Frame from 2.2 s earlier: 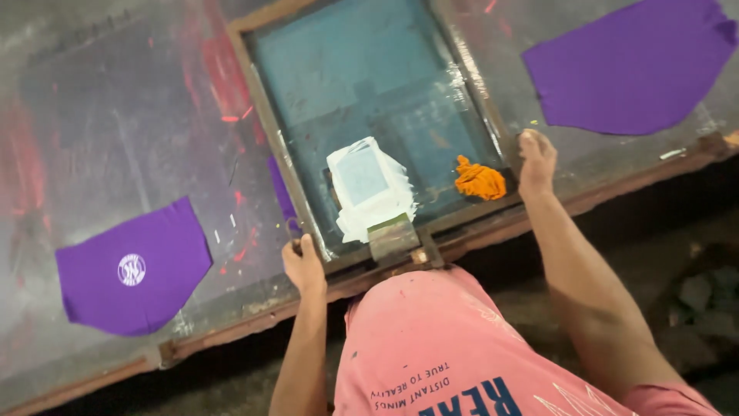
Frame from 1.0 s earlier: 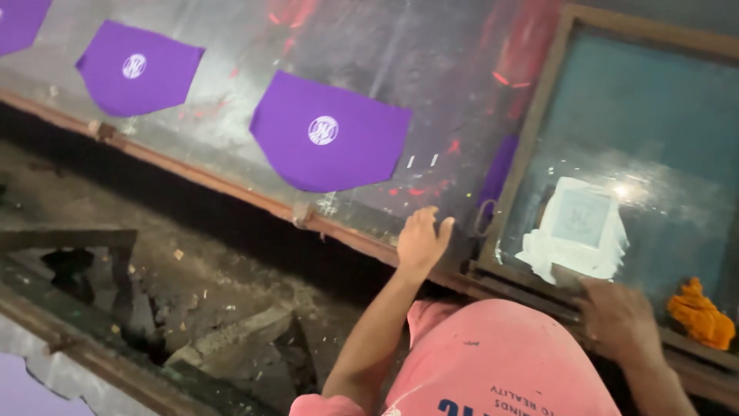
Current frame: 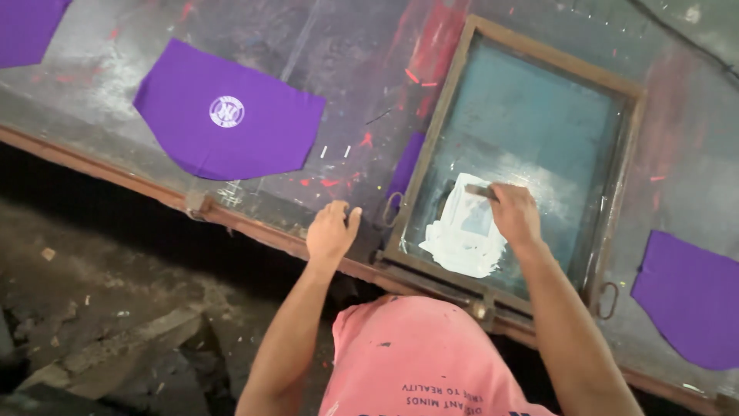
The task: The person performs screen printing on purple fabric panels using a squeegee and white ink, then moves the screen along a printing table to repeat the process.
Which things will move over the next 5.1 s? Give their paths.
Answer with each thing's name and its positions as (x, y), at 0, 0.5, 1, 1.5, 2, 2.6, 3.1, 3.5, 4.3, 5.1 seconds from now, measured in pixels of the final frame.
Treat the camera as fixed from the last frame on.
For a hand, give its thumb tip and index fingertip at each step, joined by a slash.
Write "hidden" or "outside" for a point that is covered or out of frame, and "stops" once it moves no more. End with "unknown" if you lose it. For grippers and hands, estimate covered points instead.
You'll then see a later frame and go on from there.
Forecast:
wooden screen printing frame: (520, 171) (520, 171) (520, 171) (520, 171) (520, 171) (524, 179) (506, 178) (526, 158) (546, 188) (544, 178)
small flat squeegee: (485, 192) (484, 221) (471, 252) (463, 265) (443, 278) (443, 278) (434, 263) (444, 266) (461, 289) (478, 293)
left hand: (357, 211)/(346, 208) (357, 215)/(345, 213) (357, 216)/(345, 214) (358, 213)/(347, 210) (365, 224)/(346, 212) (362, 216)/(340, 204) (357, 195)/(345, 198) (359, 198)/(355, 200) (380, 220)/(369, 220) (354, 226)/(340, 208)
right hand: (491, 202)/(491, 188) (492, 227)/(490, 215) (484, 263)/(476, 247) (471, 285)/(467, 263) (510, 300)/(520, 284) (592, 288)/(608, 279) (596, 276)/(592, 268) (621, 282)/(620, 275) (616, 312)/(615, 298) (462, 313)/(482, 293)

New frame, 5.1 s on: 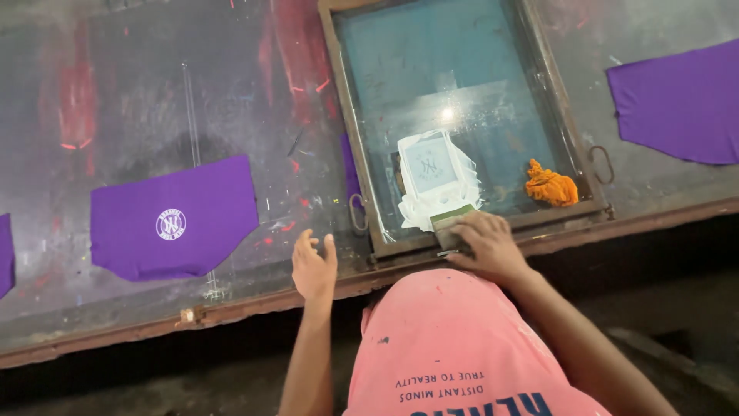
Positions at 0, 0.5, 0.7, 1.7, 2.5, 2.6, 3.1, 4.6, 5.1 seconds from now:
wooden screen printing frame: (456, 113) (456, 113) (456, 113) (456, 113) (456, 113) (456, 113) (456, 113) (448, 140) (456, 70)
small flat squeegee: (454, 228) (441, 191) (447, 210) (436, 140) (444, 197) (446, 209) (430, 237) (404, 245) (428, 214)
left hand: (327, 238)/(307, 231) (333, 235)/(317, 229) (336, 234)/(321, 231) (330, 229)/(319, 232) (335, 226)/(323, 226) (336, 225)/(324, 226) (341, 235)/(317, 229) (310, 219)/(312, 228) (336, 195)/(332, 201)
right hand: (456, 252)/(461, 225) (451, 199)/(449, 183) (461, 228)/(448, 209) (444, 142)/(436, 137) (462, 207)/(446, 193) (461, 221)/(446, 202) (490, 220)/(492, 199) (587, 153)/(572, 157) (600, 130)/(589, 135)

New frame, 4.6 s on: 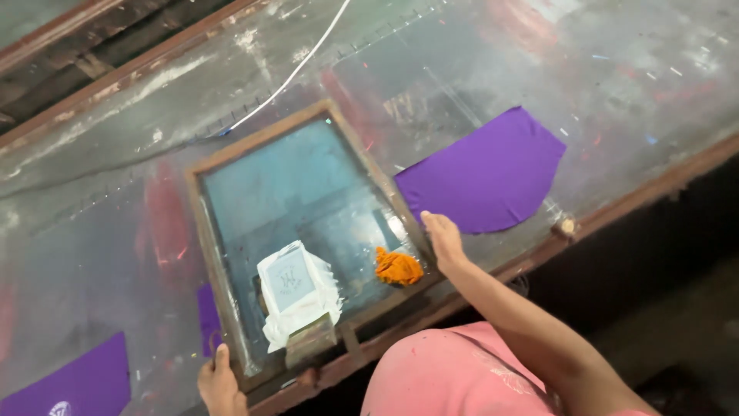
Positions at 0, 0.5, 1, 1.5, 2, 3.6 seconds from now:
wooden screen printing frame: (309, 240) (297, 189) (299, 197) (296, 202) stops
small flat squeegee: (311, 341) (327, 304) (331, 318) (332, 309) (341, 282) (322, 243)
left hand: (222, 344)/(231, 352) (239, 314)/(241, 320) (241, 327)/(242, 333) (236, 336)/(225, 338) (225, 348)/(207, 350) (224, 354)/(212, 359)
right hand: (426, 214)/(423, 219) (434, 193)/(430, 198) (437, 211)/(431, 207) (406, 215)/(414, 204) (326, 297)/(318, 282) (313, 246)/(302, 241)

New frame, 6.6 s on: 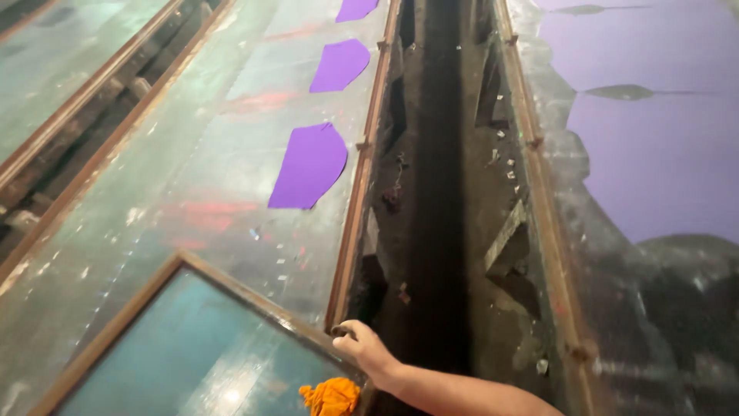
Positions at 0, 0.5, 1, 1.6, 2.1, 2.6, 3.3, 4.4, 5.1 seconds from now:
wooden screen printing frame: (202, 387) (236, 364) outside outside outside outside outside stops
right hand: (337, 339)/(335, 332) (363, 323)/(361, 315) (350, 343)/(346, 333) (327, 333)/(321, 327) (338, 340)/(332, 339) (334, 343)/(328, 339) outside outside outside

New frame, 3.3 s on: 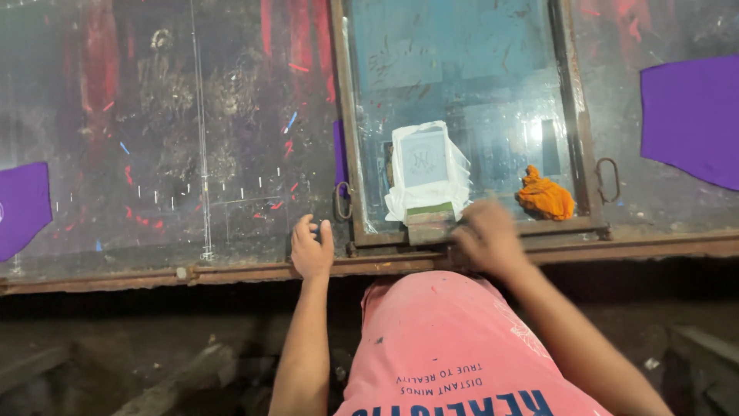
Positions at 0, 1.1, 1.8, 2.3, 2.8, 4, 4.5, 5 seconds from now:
wooden screen printing frame: (462, 98) (462, 98) (462, 98) (462, 98) (462, 98) (462, 98) (462, 98) (394, 115)
small flat squeegee: (432, 224) (439, 206) (418, 169) (420, 182) (414, 139) (402, 180) (408, 211) (379, 227)
left hand: (328, 225)/(311, 217) (337, 222)/(324, 212) (338, 224)/(326, 212) (340, 227)/(328, 216) (341, 225)/(331, 222) (336, 223)/(328, 225) (337, 205)/(321, 194) (298, 219)/(281, 219)
right hand: (462, 234)/(468, 217) (452, 208)/(451, 191) (429, 177)/(434, 160) (430, 190)/(438, 184) (429, 143)/(427, 135) (422, 191)/(412, 177) (418, 237)/(418, 209) (537, 191)/(558, 170)

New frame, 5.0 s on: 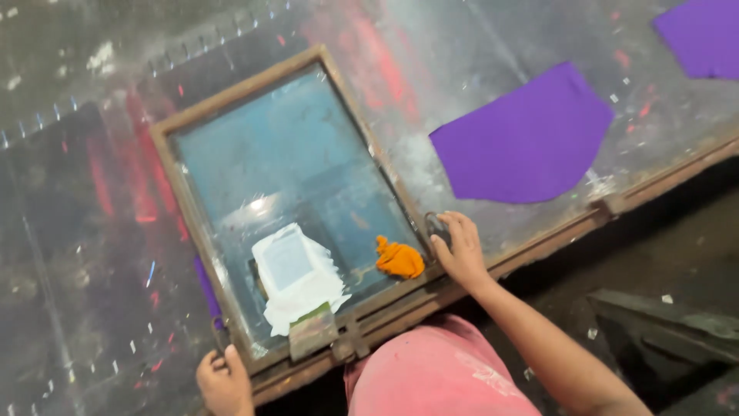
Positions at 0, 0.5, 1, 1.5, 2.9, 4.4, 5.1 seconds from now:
wooden screen printing frame: (294, 208) (293, 208) (293, 190) (297, 193) (305, 195) stops
small flat squeegee: (313, 332) (313, 332) (304, 313) (325, 321) (309, 321) (283, 234) (299, 310)
left hand: (233, 347)/(215, 353) (235, 316)/(233, 323) (216, 306)/(221, 307) (227, 329)/(228, 333) (219, 359)/(209, 354) (222, 347)/(222, 350) (222, 346)/(223, 346)
right hand: (434, 238)/(441, 216) (418, 222)/(424, 208) (434, 194)/(433, 192) (455, 205)/(448, 201) (334, 318)/(326, 304) (312, 234)/(303, 228) (336, 297)/(319, 287)

